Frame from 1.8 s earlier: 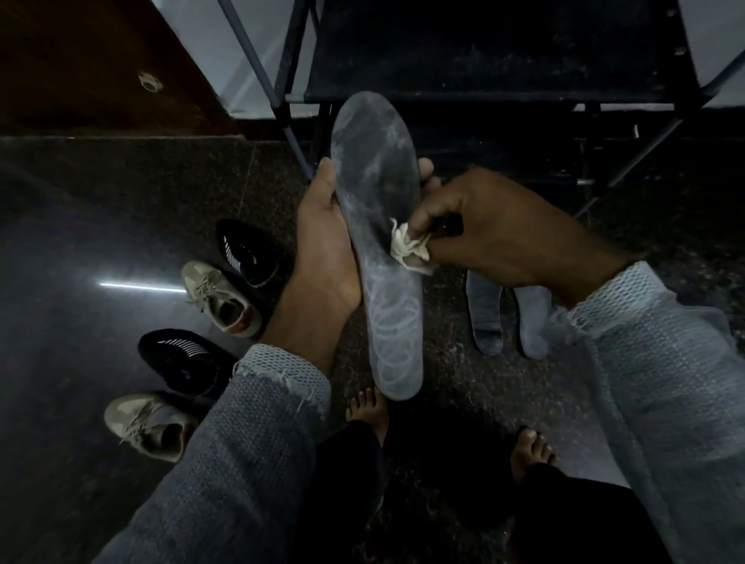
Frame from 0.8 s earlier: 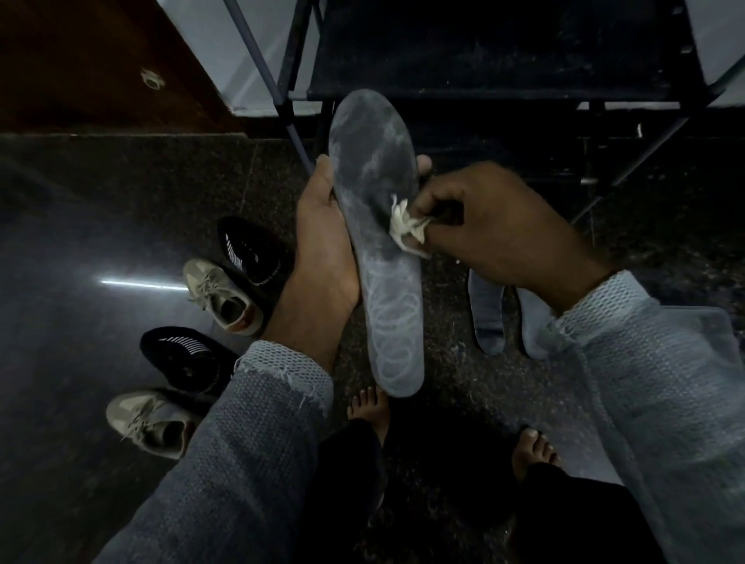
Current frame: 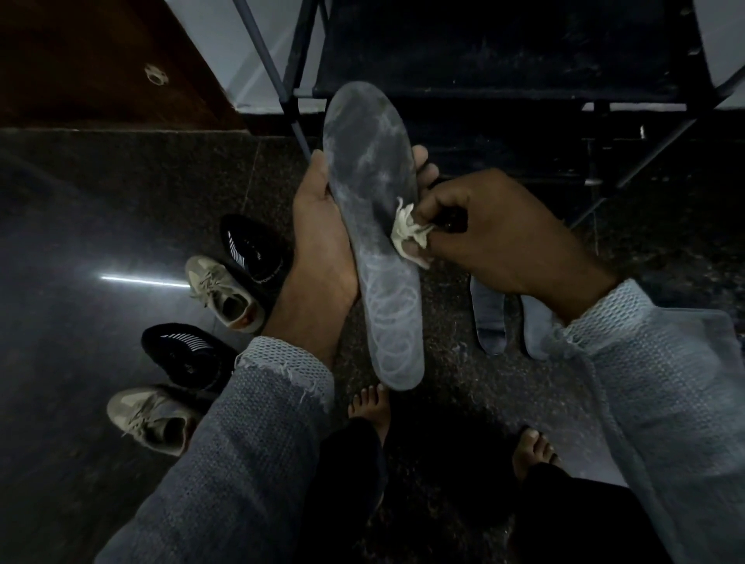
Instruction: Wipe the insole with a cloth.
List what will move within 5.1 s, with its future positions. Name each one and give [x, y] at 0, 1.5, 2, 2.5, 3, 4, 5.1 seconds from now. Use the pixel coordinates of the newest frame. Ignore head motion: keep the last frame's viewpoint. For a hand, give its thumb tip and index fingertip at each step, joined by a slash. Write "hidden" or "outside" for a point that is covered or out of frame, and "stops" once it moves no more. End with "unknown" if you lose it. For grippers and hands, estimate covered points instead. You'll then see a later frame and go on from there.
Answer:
mottled grey insole: [377, 230] [396, 184] [393, 181] [399, 182] [398, 178] [409, 180] [407, 181]
crumpled white cloth: [409, 233] [428, 213] [423, 201] [427, 193] [412, 196] [398, 199] [451, 151]
left hand: [385, 415]/[383, 417] [379, 401]/[377, 384] stops
right hand: [409, 237]/[404, 230] [422, 212]/[431, 214] [415, 206]/[422, 205] [418, 196]/[427, 195] [403, 207]/[413, 205] [392, 210]/[397, 212] [443, 157]/[441, 161]

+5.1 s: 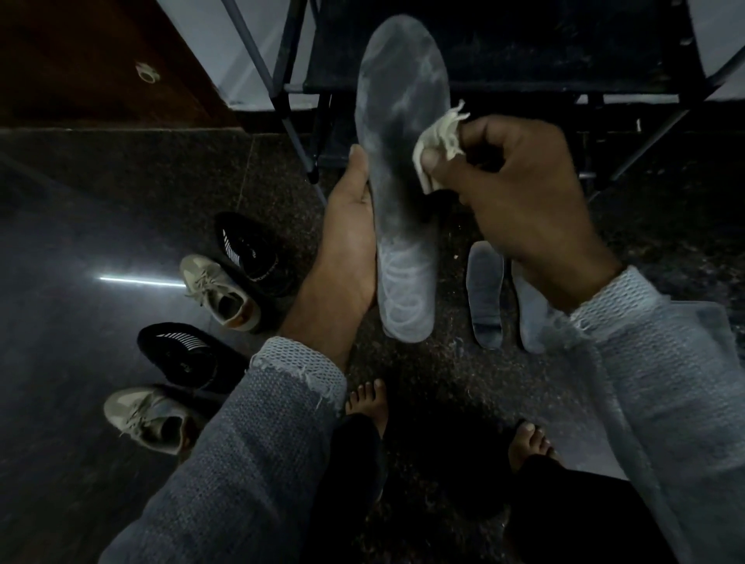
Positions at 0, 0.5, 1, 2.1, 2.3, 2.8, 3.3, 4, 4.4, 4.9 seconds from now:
mottled grey insole: [402, 177] [388, 173] [388, 173] [381, 171] [374, 168] [382, 166] [395, 147] [402, 143] [407, 141] [401, 146]
crumpled white cloth: [438, 143] [440, 168] [415, 219] [407, 214] [401, 215] [411, 199] [435, 171] [407, 182] [405, 180] [387, 199]
left hand: [375, 397]/[374, 379] [378, 398]/[374, 380] [376, 397]/[373, 379] [378, 398]/[375, 381] [377, 398]/[373, 381] [377, 398]/[374, 381] [378, 397]/[375, 381] [382, 411]/[380, 407] [376, 397]/[372, 379] unknown
right hand: [429, 149]/[428, 154] [428, 179]/[434, 174] [409, 229]/[407, 214] [401, 223]/[401, 212] [396, 224]/[396, 216] [401, 204]/[408, 203] [421, 187]/[430, 177] [397, 191]/[397, 186] [395, 188]/[395, 182] [374, 215]/[378, 211]

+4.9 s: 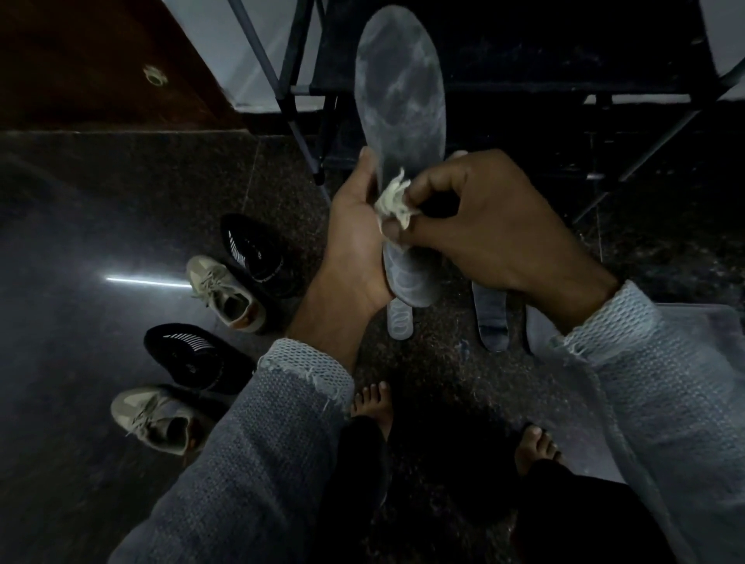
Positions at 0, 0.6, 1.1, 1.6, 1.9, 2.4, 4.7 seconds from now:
mottled grey insole: [407, 148] [399, 154] [399, 150] [393, 152] [392, 148] [386, 149] [394, 133]
crumpled white cloth: [395, 201] [393, 210] [402, 197] [398, 214] [404, 204] [391, 222] [415, 198]
right hand: [381, 217]/[385, 214] [383, 220]/[387, 214] [391, 202]/[394, 197] [389, 228]/[394, 216] [394, 211]/[397, 202] [383, 234]/[383, 224] [411, 201]/[413, 199]

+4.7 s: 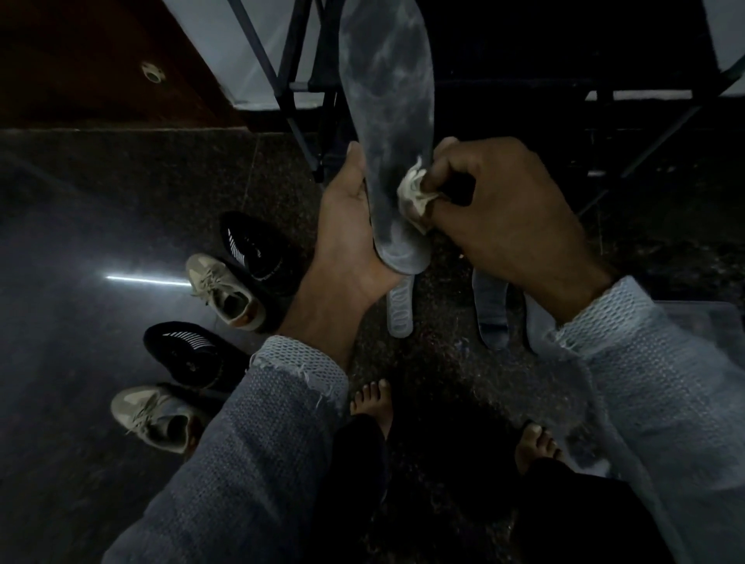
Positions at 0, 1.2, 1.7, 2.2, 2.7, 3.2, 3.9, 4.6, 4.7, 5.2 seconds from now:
mottled grey insole: [393, 130] hidden [377, 133] [384, 134] [392, 127] [387, 144] [406, 160] [421, 168] [425, 169] [418, 177]
crumpled white cloth: [414, 194] [406, 218] [382, 242] [383, 241] [420, 174] [427, 204] [413, 195] [415, 180] [426, 170] [427, 179]
right hand: [410, 198]/[413, 196] [404, 225]/[401, 217] [381, 260]/[380, 248] [382, 255]/[379, 246] [409, 184]/[419, 182] [415, 218]/[420, 199] [405, 198]/[410, 200] [409, 182]/[409, 178] [420, 175]/[424, 165] [414, 185]/[429, 174]

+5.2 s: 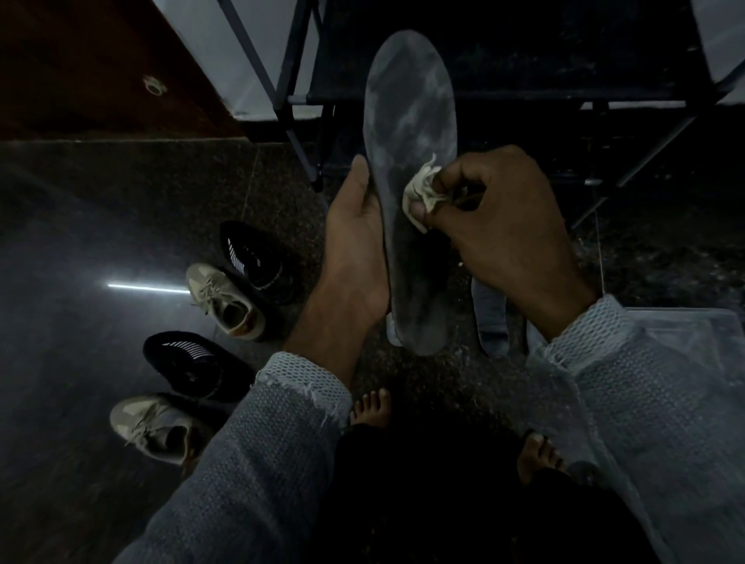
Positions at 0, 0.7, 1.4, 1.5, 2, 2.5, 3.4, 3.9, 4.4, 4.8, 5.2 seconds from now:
mottled grey insole: [414, 191] [431, 228] [438, 245] [441, 245] [446, 247] [445, 248] [450, 255] [448, 248] [414, 222] [432, 219] [471, 208]
crumpled white cloth: [423, 193] [451, 168] [433, 161] [440, 156] [486, 154] [459, 161] [459, 147] [465, 144] [464, 193] [469, 206] [508, 197]
left hand: [372, 166]/[428, 160] [397, 177]/[454, 182] [404, 184]/[466, 183] [409, 184]/[468, 186] [416, 185]/[477, 197] [418, 185]/[477, 197] [434, 192]/[492, 202] [422, 185]/[479, 189] [371, 173]/[455, 175] [385, 172]/[460, 177] [439, 199]/[452, 215]
right hand: [410, 199]/[425, 188] [452, 169]/[457, 168] [427, 166]/[429, 167] [433, 159]/[434, 160] [479, 152]/[485, 167] [450, 163]/[455, 171] [455, 149]/[455, 149] [451, 153]/[461, 159] [452, 202]/[450, 201] [459, 217]/[459, 214] [497, 210]/[497, 203]

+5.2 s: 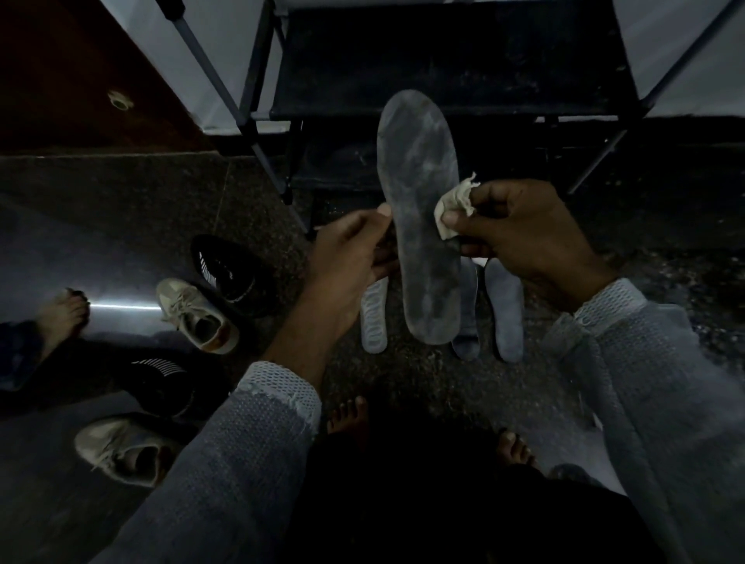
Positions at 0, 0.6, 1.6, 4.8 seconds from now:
mottled grey insole: [421, 216] [416, 230] [421, 281] [417, 291]
crumpled white cloth: [455, 206] [446, 237] [441, 291] [380, 324]
left hand: [391, 209]/[404, 224] [394, 229]/[405, 233] [405, 287]/[410, 290] unknown
right hand: [445, 218]/[447, 211] [440, 244]/[445, 236] [437, 292]/[441, 289] [379, 328]/[382, 328]

